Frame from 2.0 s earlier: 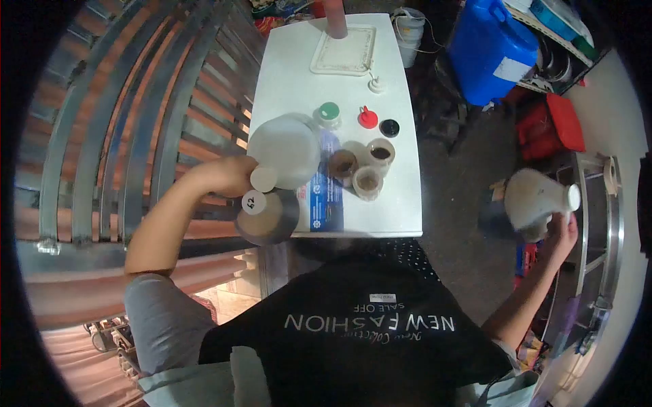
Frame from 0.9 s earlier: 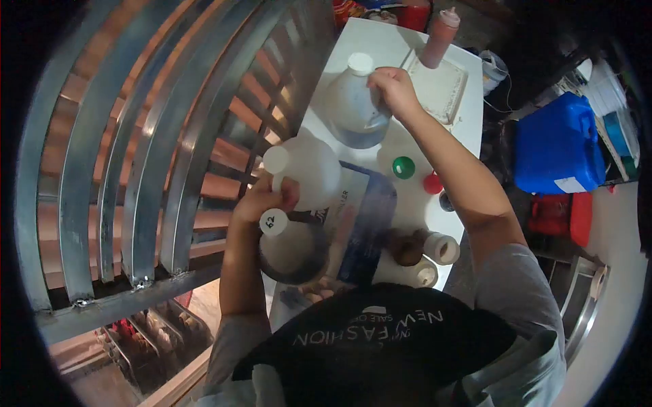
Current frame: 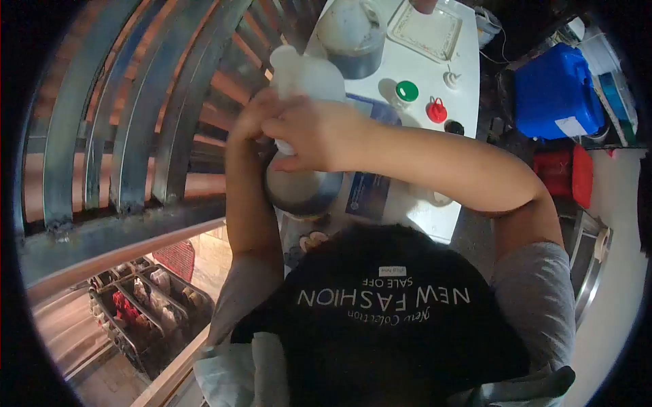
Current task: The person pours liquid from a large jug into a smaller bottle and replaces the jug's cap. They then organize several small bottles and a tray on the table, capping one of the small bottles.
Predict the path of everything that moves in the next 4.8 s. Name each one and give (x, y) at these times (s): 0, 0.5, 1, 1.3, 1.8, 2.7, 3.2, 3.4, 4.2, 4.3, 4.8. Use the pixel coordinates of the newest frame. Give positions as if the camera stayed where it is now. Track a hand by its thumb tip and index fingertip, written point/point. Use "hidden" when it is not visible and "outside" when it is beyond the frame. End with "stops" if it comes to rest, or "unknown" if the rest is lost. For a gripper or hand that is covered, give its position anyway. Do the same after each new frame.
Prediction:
dark sauce jug with yellow label: (303, 185) (314, 208) (296, 184) (295, 187) (317, 242) (435, 294) (419, 249) (417, 239) (437, 219) stops
white jug cap marked 42: (284, 147) (303, 181) (241, 170) (235, 178) (278, 276) (446, 338) (418, 292) (412, 275) (448, 216) (453, 216) (439, 225)
translucent jug of clear liquid: (310, 81) (311, 101) stops
plain white jug cap: (284, 58) (284, 73) hidden hidden hidden hidden hidden hidden hidden hidden hidden
left hand: (287, 103)/(299, 95) (272, 178)/(290, 169) (271, 200)/(269, 187) (270, 208)/(268, 200) (308, 292)/(308, 280) (475, 337)/(480, 322) (463, 289)/(470, 274) (465, 282)/(464, 269) (486, 252)/(476, 253) (489, 256)/(479, 254) (486, 258)/(471, 253)
right hand: (279, 161)/(272, 132) (308, 225)/(295, 196) (493, 232)/(493, 222) (506, 230)/(505, 226) (498, 207)/(496, 203) (487, 133)/(485, 132) (503, 132)/(501, 132) (506, 155)/(502, 155) (519, 262)/(510, 253) (531, 268)/(522, 265) (526, 263)/(516, 264)

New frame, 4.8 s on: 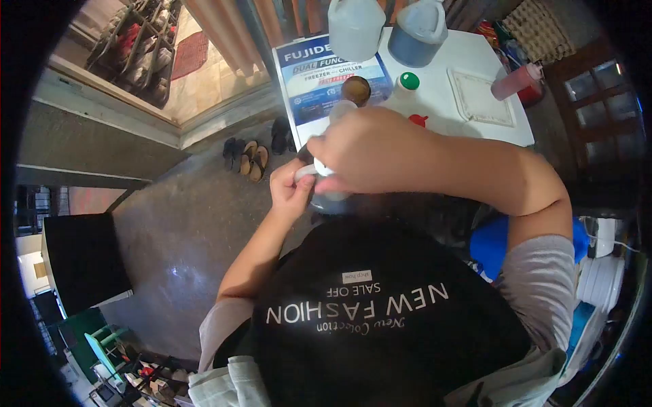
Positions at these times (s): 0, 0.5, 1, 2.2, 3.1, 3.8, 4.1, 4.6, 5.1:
dark sauce jug with yellow label: (334, 189) (338, 171) (357, 175) (356, 181) (351, 185) (350, 187) (361, 177) (349, 185) (351, 183)
white jug cap marked 42: (323, 165) (399, 141) hidden hidden hidden hidden hidden hidden hidden
left hand: (313, 174)/(311, 170) (310, 171)/(305, 169) (361, 162)/(345, 177) (369, 133)/(351, 153) (370, 133)/(352, 152) (371, 132)/(355, 153) (372, 130)/(356, 152) (371, 129)/(354, 150) (373, 129)/(353, 147)
right hand: (332, 176)/(321, 156) (387, 161)/(382, 138) (379, 208)/(351, 155) (378, 218)/(347, 194) (377, 223)/(346, 204) (376, 225)/(346, 207) unknown

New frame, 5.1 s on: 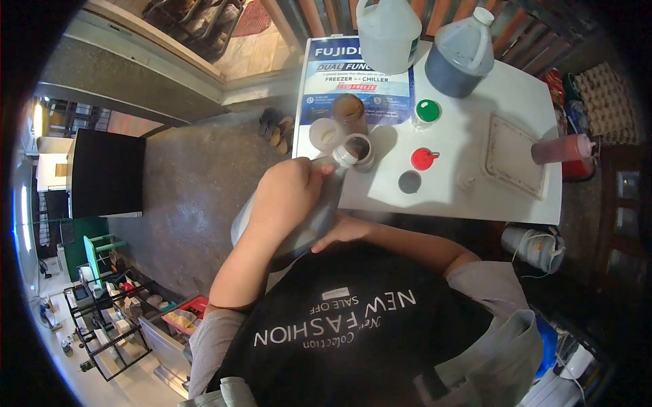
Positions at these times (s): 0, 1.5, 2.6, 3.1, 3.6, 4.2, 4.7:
dark sauce jug with yellow label: (297, 209) (284, 191) (286, 192) (281, 192) (250, 170) (298, 55) (330, 29)
white jug cap marked 42: hidden (340, 208) (232, 195) (235, 165) (238, 140) (293, 9) outside
left hand: (325, 165)/(304, 177) (244, 179)/(244, 190) (247, 174)/(250, 184) (246, 175)/(249, 185) (218, 127)/(216, 155) (276, 10)/(285, 28) outside/(315, 1)
right hand: (312, 249)/(304, 220) (333, 220)/(335, 194) (230, 195)/(240, 167) (240, 209)/(229, 190) (292, 211)/(317, 173) (380, 291)/(396, 286) (382, 252)/(395, 246)

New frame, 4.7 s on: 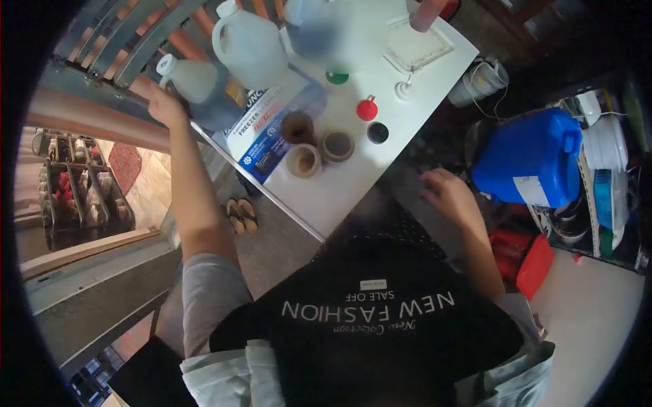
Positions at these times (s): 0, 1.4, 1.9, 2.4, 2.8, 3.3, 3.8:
squeeze bottle of dark sauce: (336, 147) (334, 153) (329, 152) (334, 152) (356, 150) stops
white nozzle cap: (403, 91) (403, 91) (403, 91) (403, 92) (389, 113) (366, 148) (364, 148)
black bottle cap: (378, 132) (390, 132) (363, 136) (369, 131) (369, 131) hidden hidden
left hand: (155, 83)/(171, 85) (362, 158)/(320, 159) (357, 147)/(316, 158) (360, 145)/(326, 148) (377, 149)/(342, 140) (377, 150)/(339, 132) (374, 148)/(340, 134)
right hand: (424, 189)/(426, 175) (395, 141)/(378, 123) (368, 144)/(355, 125) (412, 94)/(398, 81) (409, 120)/(382, 94) (380, 140)/(362, 150) (380, 151)/(357, 142)

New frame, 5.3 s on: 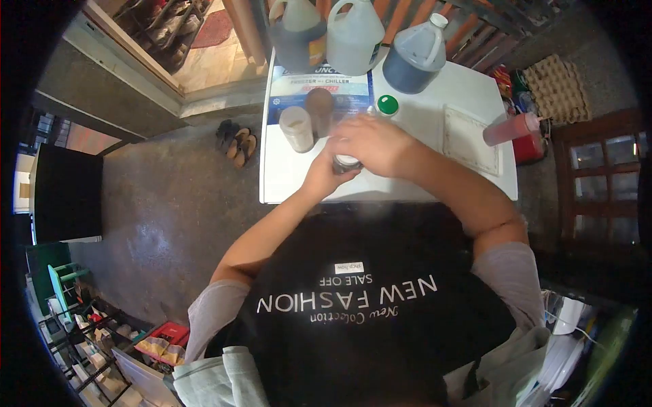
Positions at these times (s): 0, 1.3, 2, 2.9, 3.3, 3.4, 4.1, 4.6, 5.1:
squeeze bottle of dark sauce: (345, 166) (350, 162) (353, 165) (350, 162) (351, 162) (354, 161) (352, 162) (358, 154) (434, 123)
white nozzle cap: (346, 159) (352, 156) (354, 158) (359, 150) (357, 151) (356, 155) (354, 153) (360, 144) (440, 114)
left hand: (358, 168)/(345, 135) (356, 179)/(364, 143) (364, 170)/(358, 144) (364, 168)/(356, 143) (365, 167)/(355, 142) (365, 169)/(355, 143) (367, 168)/(356, 141) (375, 165)/(360, 133) (447, 140)/(432, 107)
right hand: (352, 156)/(341, 140) (345, 174)/(339, 144) (340, 164)/(351, 141) (369, 144)/(372, 129) (359, 152)/(361, 146) (380, 132)/(380, 129) (360, 149)/(363, 141) (396, 187)/(397, 142) (480, 158)/(487, 141)

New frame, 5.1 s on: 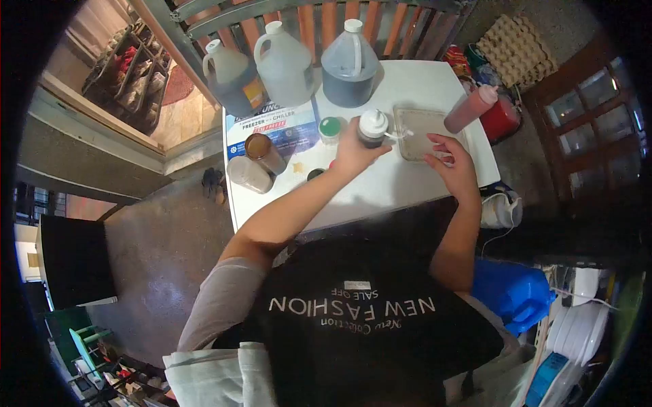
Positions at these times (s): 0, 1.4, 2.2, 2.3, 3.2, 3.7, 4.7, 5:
translucent jug of clear liquid: (284, 68) (281, 74) (278, 137) (278, 143) (299, 194) (302, 225) (308, 218) (300, 211)
plain white jug cap: (274, 27) (276, 30) (267, 99) (267, 105) (267, 168) (271, 233) (256, 218) (232, 220)
squeeze bottle of dark sauce: (371, 133) hidden (369, 149) stops
brown-stained squeeze bottle: (265, 154) (265, 146) hidden hidden hidden (243, 130) stops
left hand: (390, 146)/(367, 117) (261, 155)/(257, 132) (240, 113)/(245, 76) (260, 117)/(276, 87) (275, 173)/(262, 136) (290, 239)/(288, 198) (261, 224)/(249, 206) (284, 257)/(260, 195)
right hand: (425, 155)/(429, 134) (248, 51)/(253, 54) (273, 118)/(280, 122) (274, 120)/(280, 123) (293, 153)/(297, 150) (294, 215)/(301, 208) (315, 216)/(317, 206) (282, 207)/(290, 206)

